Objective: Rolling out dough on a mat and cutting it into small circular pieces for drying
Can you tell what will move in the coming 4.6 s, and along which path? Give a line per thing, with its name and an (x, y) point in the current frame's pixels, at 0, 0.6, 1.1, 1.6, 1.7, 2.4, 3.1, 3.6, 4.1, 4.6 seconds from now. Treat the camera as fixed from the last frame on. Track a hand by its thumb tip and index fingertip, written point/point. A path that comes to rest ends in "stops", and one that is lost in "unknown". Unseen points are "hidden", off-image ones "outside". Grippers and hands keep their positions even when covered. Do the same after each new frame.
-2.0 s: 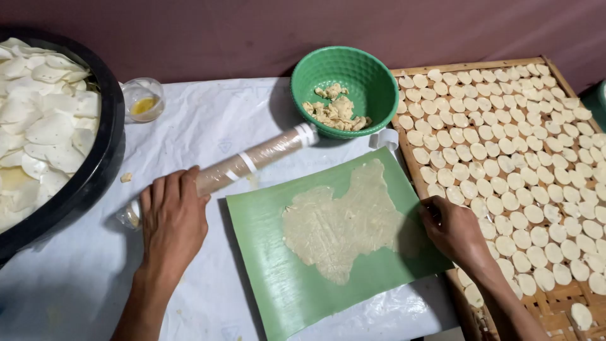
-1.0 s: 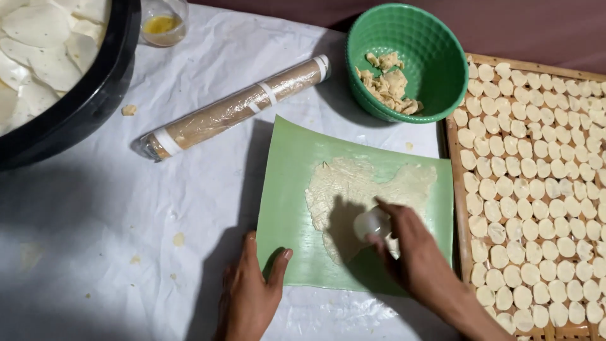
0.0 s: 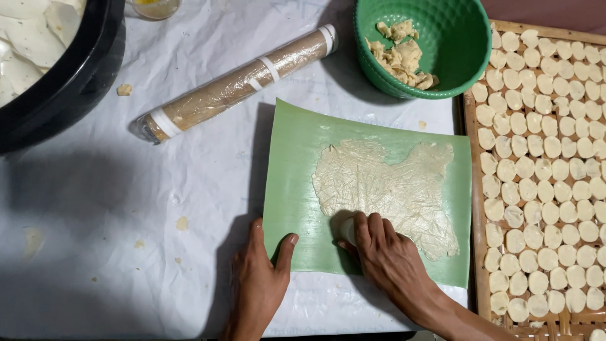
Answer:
green plastic mat: (365, 197) (367, 197) (368, 199) (371, 200) (372, 202) (369, 201) (370, 205) stops
small translucent round cutter: (351, 230) (353, 209) (339, 207) (341, 206) (341, 207) (333, 182) (362, 164) (354, 166) (356, 165) (375, 191)
right hand: (346, 240)/(363, 210) (349, 220)/(362, 190) (335, 218)/(341, 190) (332, 216)/(347, 191) (335, 216)/(347, 188) (325, 194)/(341, 168) (356, 170)/(374, 151) (346, 168)/(368, 158) (349, 169)/(369, 152) (363, 203)/(385, 184)

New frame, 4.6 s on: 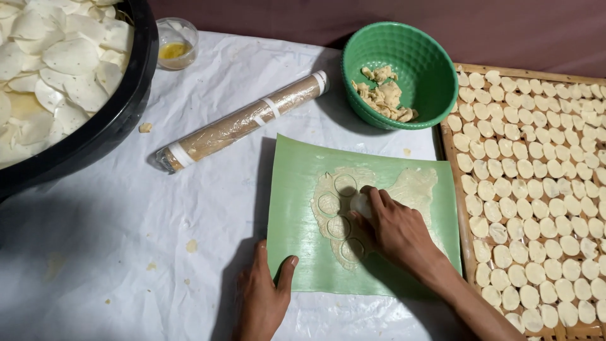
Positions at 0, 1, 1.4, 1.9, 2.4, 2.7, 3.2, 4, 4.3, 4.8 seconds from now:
small translucent round cutter: (363, 205) (360, 208) (371, 232) (370, 230) (417, 228) (403, 240) (400, 237) (401, 239) (399, 219) (391, 218)
right hand: (352, 216)/(371, 198) (352, 215)/(365, 200) (373, 243)/(377, 219) (361, 239)/(381, 214) (411, 236)/(426, 211) (399, 251)/(413, 230) (392, 244)/(411, 224) (390, 246)/(411, 231) (393, 228)/(405, 204) (382, 226)/(404, 211)

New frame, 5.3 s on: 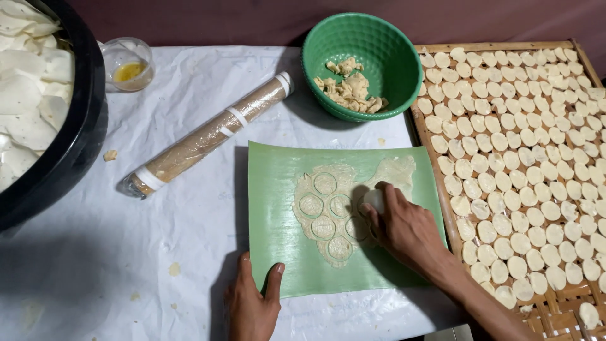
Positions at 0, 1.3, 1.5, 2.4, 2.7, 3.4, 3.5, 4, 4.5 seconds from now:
small translucent round cutter: (374, 201) (348, 182) (347, 181) (391, 188) (385, 189) (388, 189) (409, 187) (401, 211) (400, 212)
right hand: (368, 206)/(384, 193) (348, 192)/(356, 169) (343, 186)/(357, 169) (407, 193)/(392, 173) (384, 193)/(396, 176) (384, 191)/(394, 180) (404, 190)/(414, 172) (391, 219)/(411, 204) (390, 216)/(411, 212)

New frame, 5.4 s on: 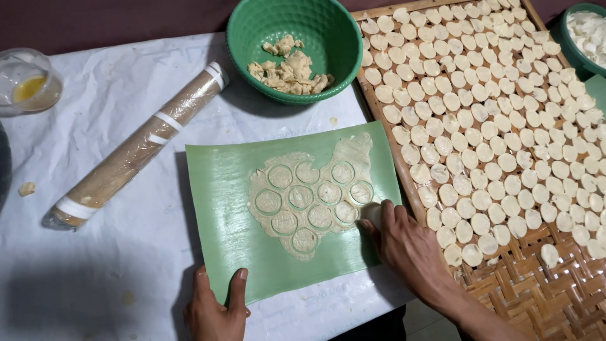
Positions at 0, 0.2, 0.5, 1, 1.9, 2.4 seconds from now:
green plastic mat: (295, 210) (296, 212) (295, 213) (303, 212) (305, 215) (297, 232)
small translucent round cutter: (372, 215) (369, 220) (372, 219) (366, 157) (361, 150) (377, 144)
flat sheet of dough: (317, 197) (317, 197) (317, 197) (317, 197) (317, 197) (315, 219)
left hand: (244, 277)/(220, 267) (244, 276)/(216, 267) (244, 277)/(219, 266) (247, 276)/(225, 266) (249, 277)/(226, 265) (217, 294)/(201, 284)
right hand: (366, 221)/(389, 212) (365, 228)/(384, 204) (361, 225)/(385, 212) (368, 159)/(377, 139) (349, 155)/(367, 148) (368, 144)/(389, 141)

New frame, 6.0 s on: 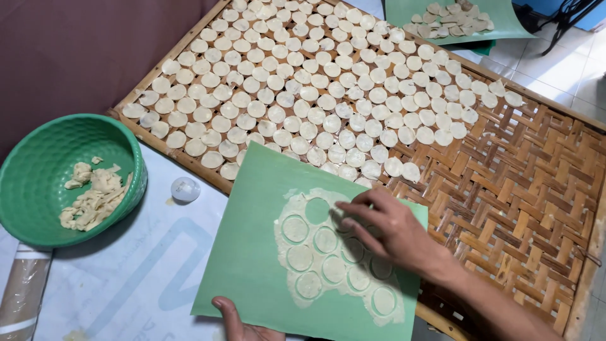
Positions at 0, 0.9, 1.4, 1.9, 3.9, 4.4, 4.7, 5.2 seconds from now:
green plastic mat: (311, 251) hidden hidden (315, 280) hidden hidden hidden (316, 298)
flat sheet of dough: (339, 254) hidden hidden (341, 277) hidden hidden hidden (341, 295)
small dough circle: (294, 228) (315, 243) (384, 156) hidden hidden hidden hidden hidden
small dough circle: (326, 240) (326, 240) (326, 240) (326, 240) (318, 270) (337, 217) (339, 215) (330, 223)
right hand: (351, 219)/(340, 206) (326, 241)/(324, 233) (390, 156)/(391, 148) (395, 147)/(398, 132) (338, 263)/(333, 258) (347, 212)/(347, 202) (350, 212)/(350, 205) (330, 277)/(321, 264)

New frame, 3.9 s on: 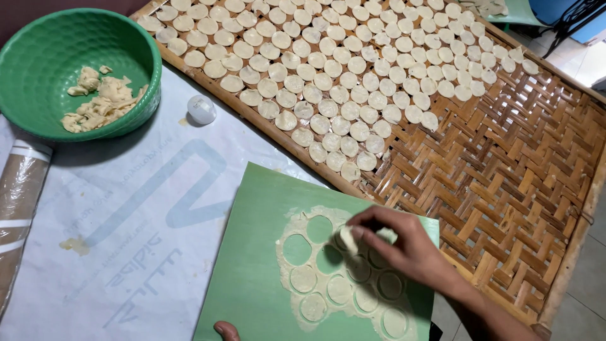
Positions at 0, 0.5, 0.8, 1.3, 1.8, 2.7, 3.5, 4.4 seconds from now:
small dough circle: (348, 239) (359, 186) (362, 185) (360, 191) stops
small dough circle: (303, 278) (303, 278) (303, 278) (303, 278) (301, 278) (342, 225) (379, 183) (379, 183)
right hand: (356, 234)/(351, 228) (364, 183)/(364, 172) (367, 184)/(367, 177) (345, 247)/(336, 233) (309, 280)/(309, 267) (352, 228)/(350, 220) (355, 254)/(343, 241) (336, 297)/(327, 278)

